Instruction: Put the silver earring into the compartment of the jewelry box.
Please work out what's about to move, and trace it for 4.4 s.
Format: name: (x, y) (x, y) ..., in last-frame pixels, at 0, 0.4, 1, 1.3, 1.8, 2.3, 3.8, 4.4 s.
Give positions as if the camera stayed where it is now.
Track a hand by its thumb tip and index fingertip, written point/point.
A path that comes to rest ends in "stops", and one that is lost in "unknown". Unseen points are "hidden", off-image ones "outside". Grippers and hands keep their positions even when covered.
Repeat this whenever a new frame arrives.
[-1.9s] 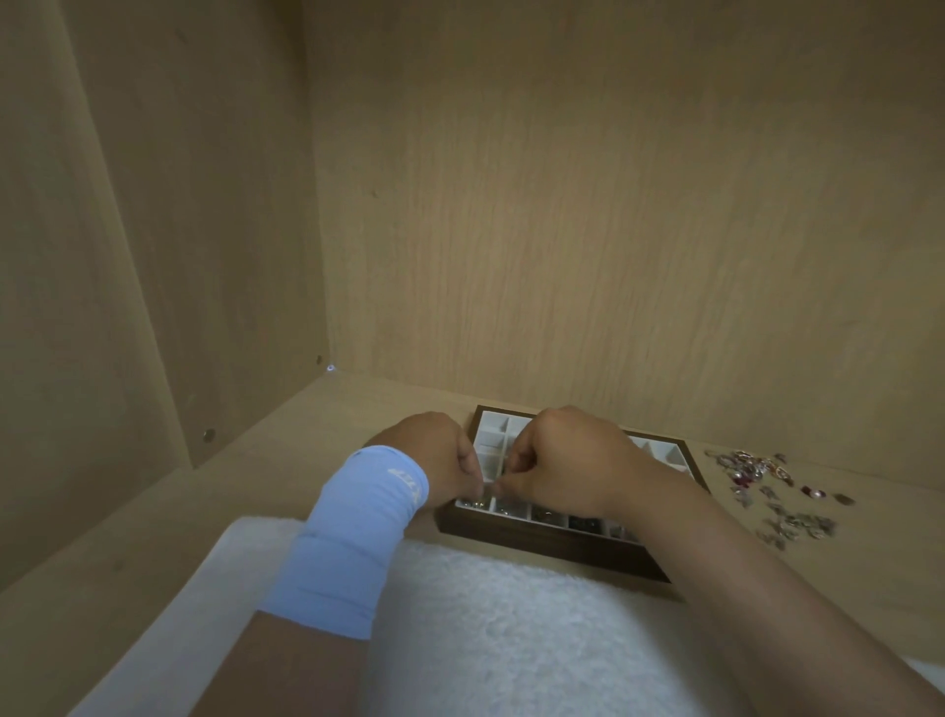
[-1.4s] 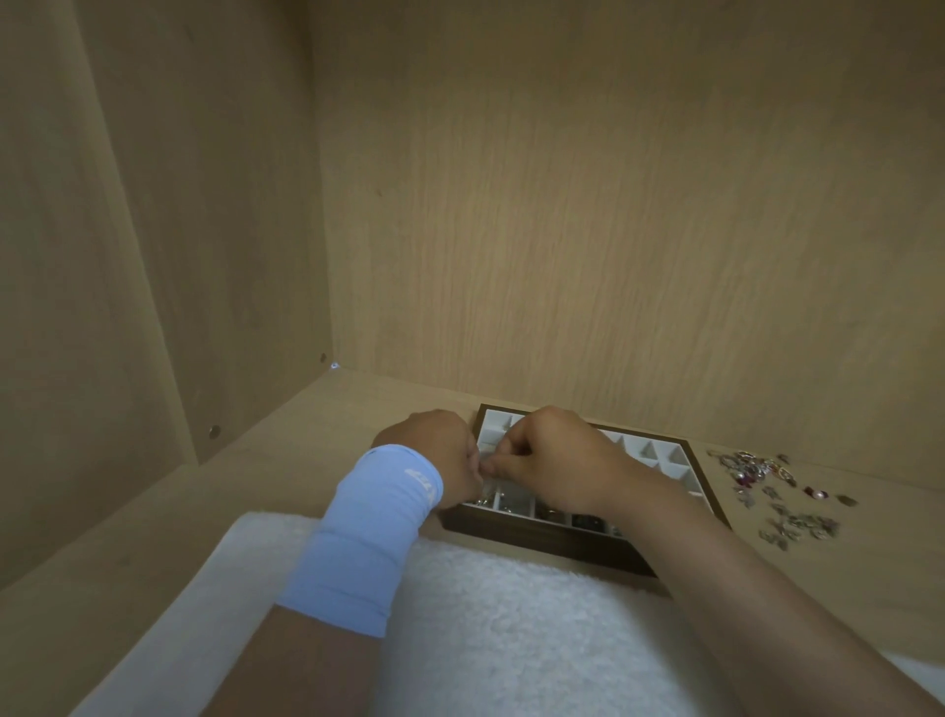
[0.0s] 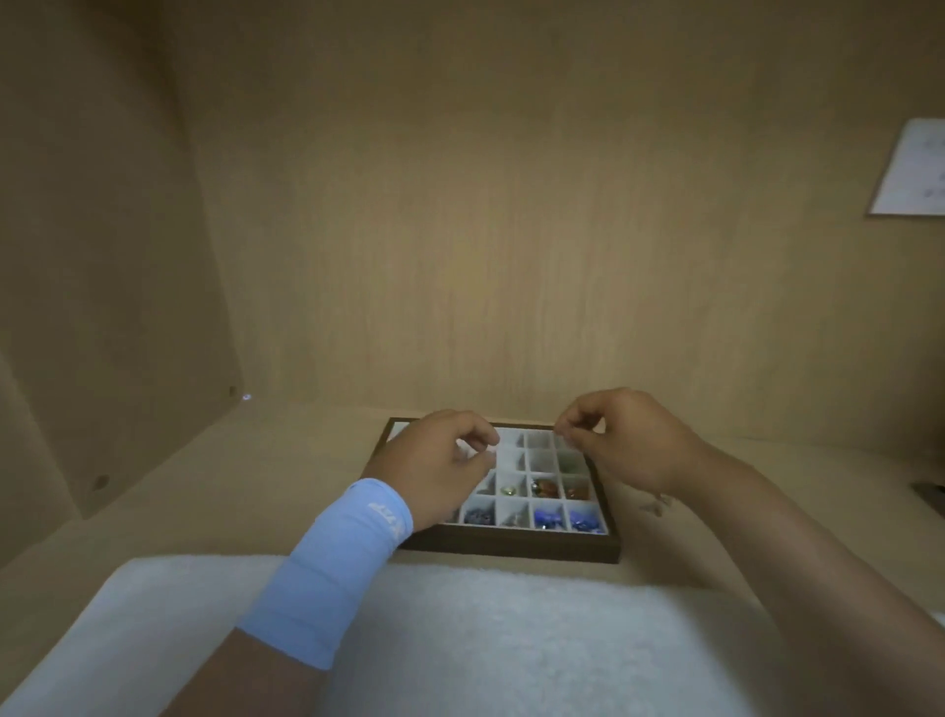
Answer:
small silver earring: hidden hidden hidden hidden (674, 479) (667, 439) (447, 387) (446, 402)
left hand: (491, 454)/(501, 448) (642, 472)/(663, 479) (665, 487)/(669, 493) (666, 481)/(666, 494) (666, 481)/(669, 492) (658, 424)/(670, 443) (447, 396)/(448, 390) (445, 409)/(443, 404)
right hand: (563, 428)/(559, 439) (709, 485)/(682, 475) (686, 499)/(683, 496) (684, 501)/(674, 490) (674, 489)/(680, 489) (674, 458)/(668, 440) (449, 382)/(449, 393) (448, 402)/(448, 410)

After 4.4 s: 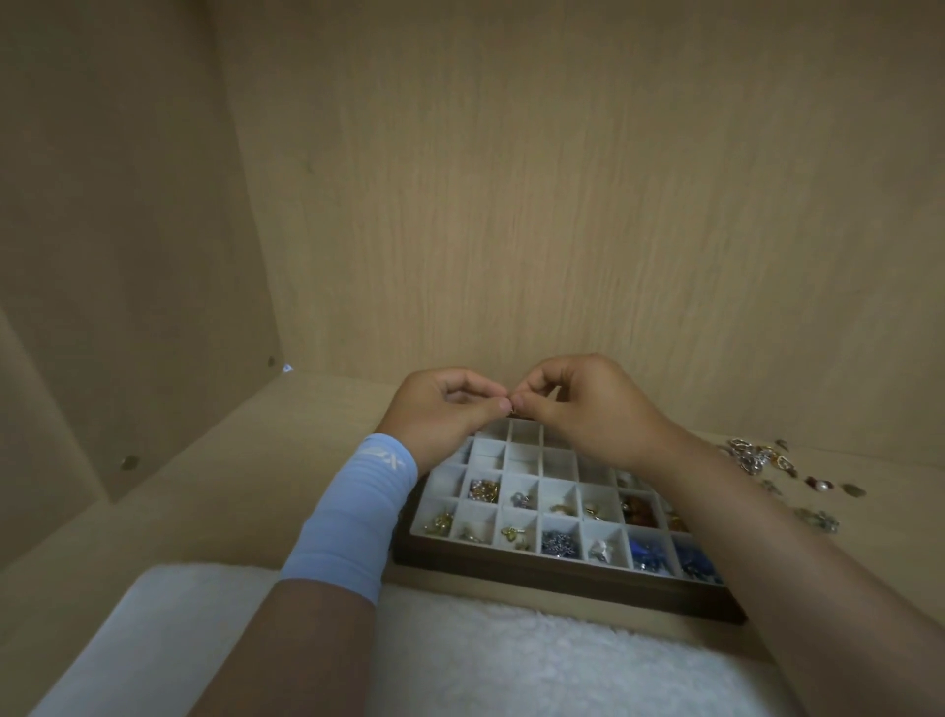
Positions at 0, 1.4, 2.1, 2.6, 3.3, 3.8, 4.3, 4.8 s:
small silver earring: hidden hidden (743, 488) (742, 459) (710, 403) (615, 469) (544, 439) hidden
left hand: (508, 405)/(506, 398) (573, 452)/(580, 429) (730, 468)/(742, 473) (732, 461)/(745, 458) (701, 394)/(716, 406) (542, 438)/(551, 423) (526, 426)/(542, 422) (553, 424)/(555, 409)
right hand: (512, 396)/(511, 405) (647, 418)/(644, 425) (754, 503)/(732, 484) (755, 471)/(750, 476) (711, 402)/(713, 404) (617, 466)/(621, 473) (553, 457)/(550, 464) (656, 418)/(651, 424)

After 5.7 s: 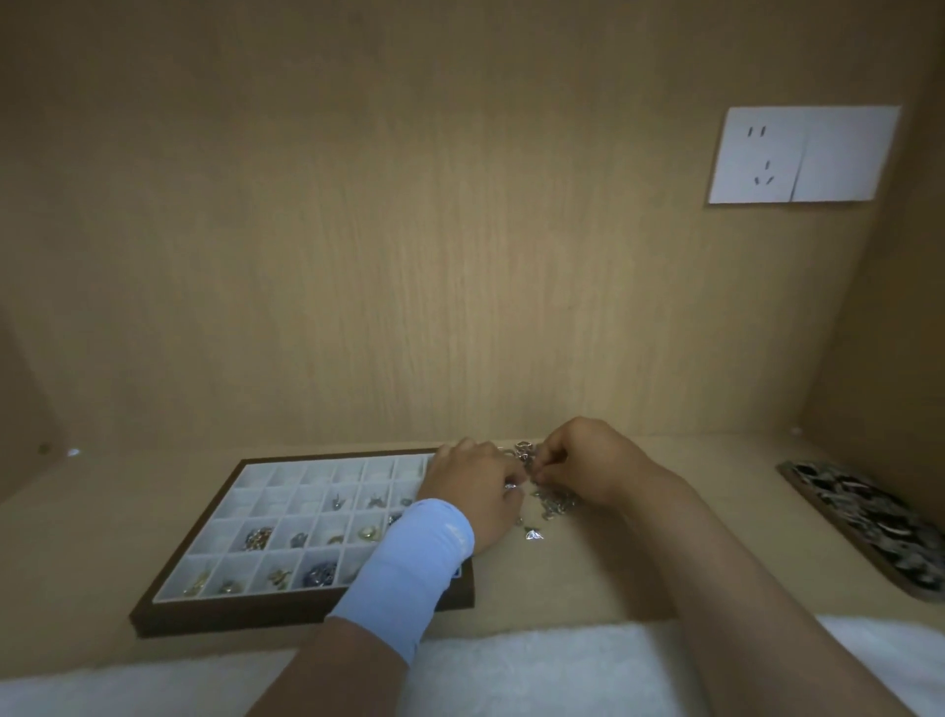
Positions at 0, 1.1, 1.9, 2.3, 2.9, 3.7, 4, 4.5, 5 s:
small silver earring: (530, 470) (492, 422) (341, 466) (283, 477) (296, 497) hidden hidden hidden hidden
shiny silver earring: (533, 534) (533, 534) (533, 534) (533, 534) (533, 534) (533, 534) (533, 534) (527, 529) (475, 424)
left hand: (521, 478)/(525, 469) (480, 415)/(493, 417) (332, 460)/(347, 461) (244, 491)/(271, 470) (279, 506)/(303, 477) (402, 499)/(420, 470) (512, 497)/(526, 487) (533, 514)/(527, 507) (467, 422)/(471, 417)
right hand: (538, 479)/(536, 482) (499, 415)/(495, 434) (347, 463)/(345, 472) (278, 477)/(286, 486) (301, 490)/(303, 498) (531, 455)/(517, 458) (551, 495)/(544, 492) (531, 534)/(525, 516) (478, 418)/(477, 431)

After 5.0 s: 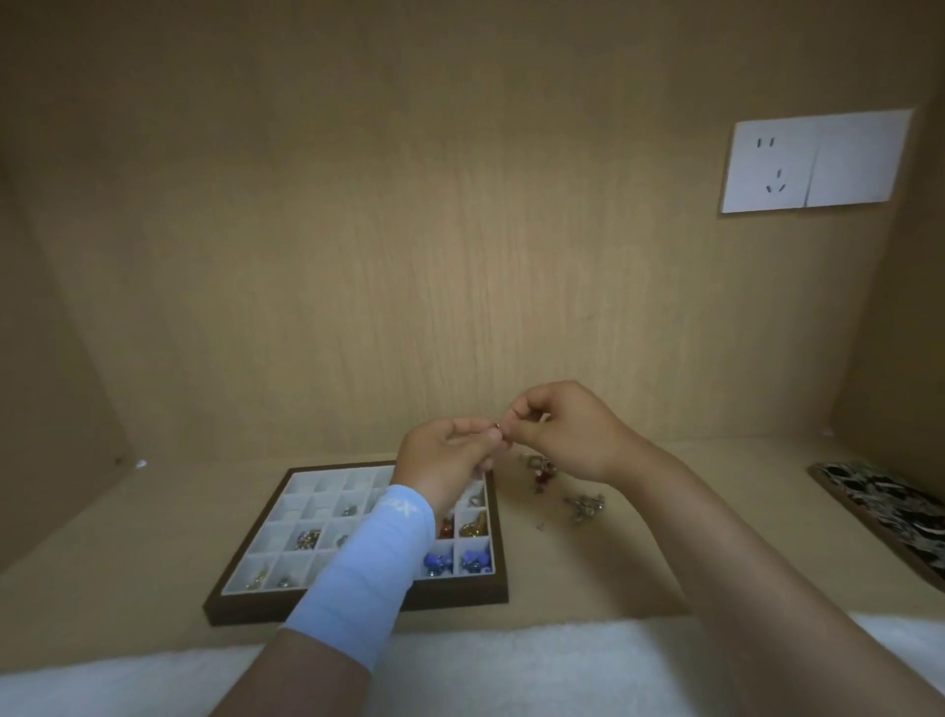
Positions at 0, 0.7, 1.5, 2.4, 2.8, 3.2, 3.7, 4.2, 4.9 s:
shiny silver earring: (501, 430) (452, 470) (399, 489) hidden hidden hidden hidden hidden hidden
tiny silver earring: (539, 523) (539, 523) (539, 523) (539, 523) (536, 526) (506, 460) (443, 438) (440, 476) hidden
left hand: (493, 429)/(497, 424) (386, 484)/(409, 490) (368, 489)/(391, 492) (461, 497)/(477, 488) (528, 510)/(533, 514) (505, 472)/(505, 465) (437, 431)/(448, 431) (426, 482)/(429, 474) (428, 484)/(435, 460)
right hand: (503, 425)/(502, 437) (454, 461)/(451, 463) (403, 488)/(421, 499) (561, 493)/(550, 490) (544, 530)/(533, 518) (511, 462)/(509, 465) (448, 435)/(440, 438) (440, 473)/(441, 480) (488, 457)/(479, 470)

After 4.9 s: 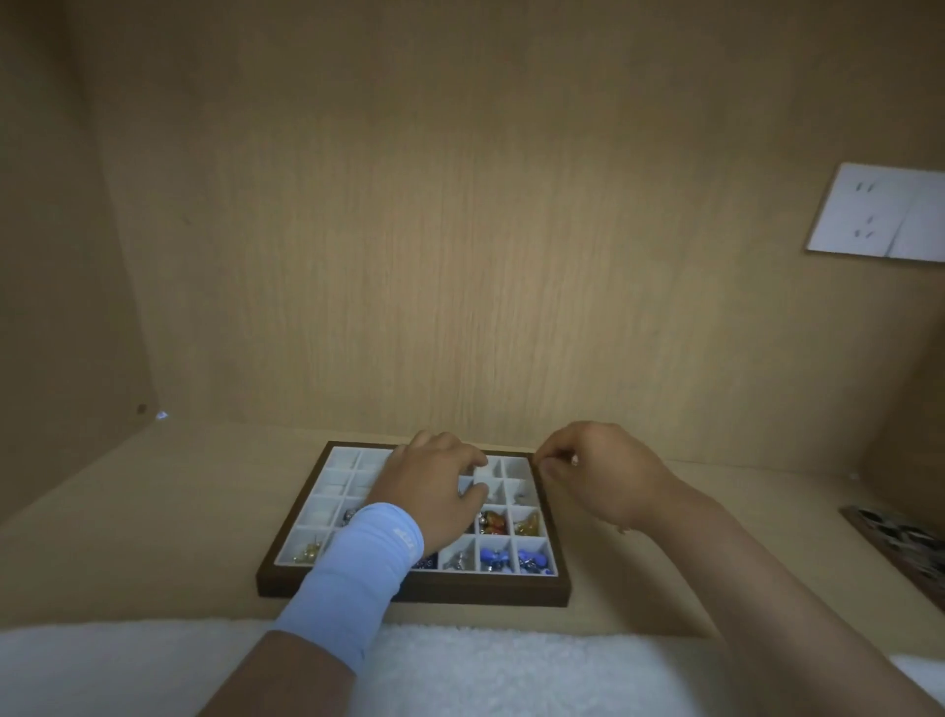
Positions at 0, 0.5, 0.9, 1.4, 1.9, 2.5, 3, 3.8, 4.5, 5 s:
small silver earring: hidden hidden (629, 512) (640, 487) (637, 479) (486, 451) (428, 447) (438, 448) (414, 464) (387, 473)
left hand: (485, 477)/(488, 453) (602, 509)/(612, 493) (624, 518)/(630, 511) (616, 506)/(625, 480) (631, 489)/(636, 474) (481, 453)/(486, 447) (368, 470)/(403, 487) (379, 474)/(408, 481) (369, 472)/(395, 474) (366, 467)/(392, 452)
right hand: (546, 458)/(534, 469) (657, 511)/(627, 510) (638, 516)/(631, 509) (643, 487)/(642, 503) (638, 474)/(627, 488) (490, 443)/(486, 460) (427, 435)/(431, 448) (439, 439)/(441, 450) (412, 453)/(416, 464) (391, 479)/(387, 473)

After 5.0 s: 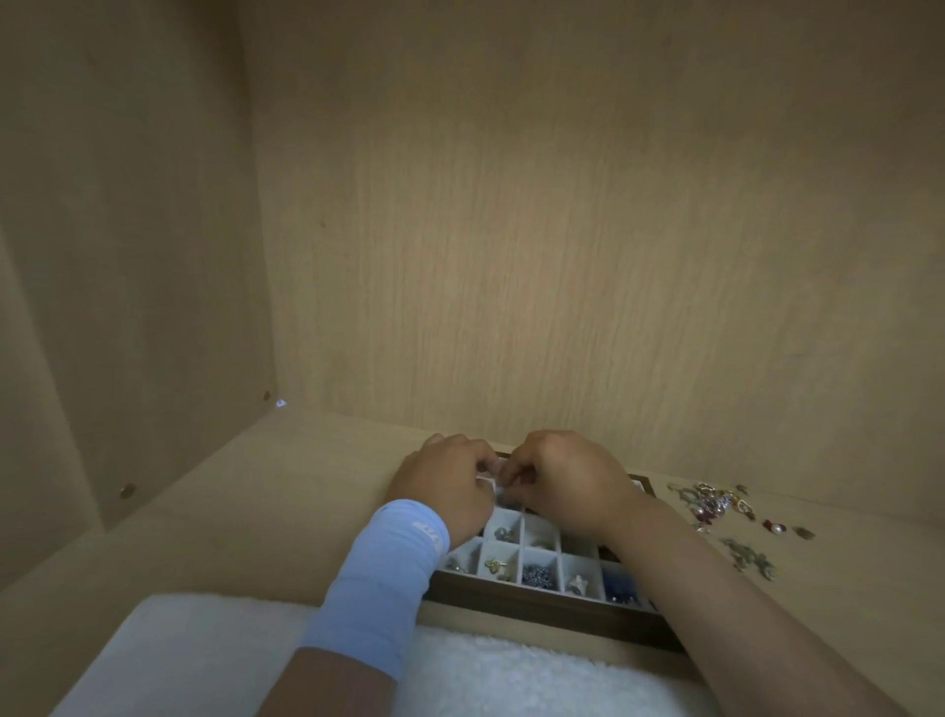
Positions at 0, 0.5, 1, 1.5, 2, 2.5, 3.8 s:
small silver earring: hidden hidden (767, 567) (713, 525) (710, 525) (713, 498) (472, 477)
left hand: (479, 474)/(504, 462) (632, 512)/(660, 502) (760, 564)/(762, 557) (709, 503)/(714, 508) (708, 511)/(699, 527) (708, 482)/(712, 468) (438, 459)/(465, 456)
right hand: (502, 489)/(497, 482) (742, 509)/(735, 512) (777, 573)/(770, 556) (735, 516)/(721, 522) (733, 532)/(712, 531) (719, 493)/(722, 503) (472, 480)/(475, 487)

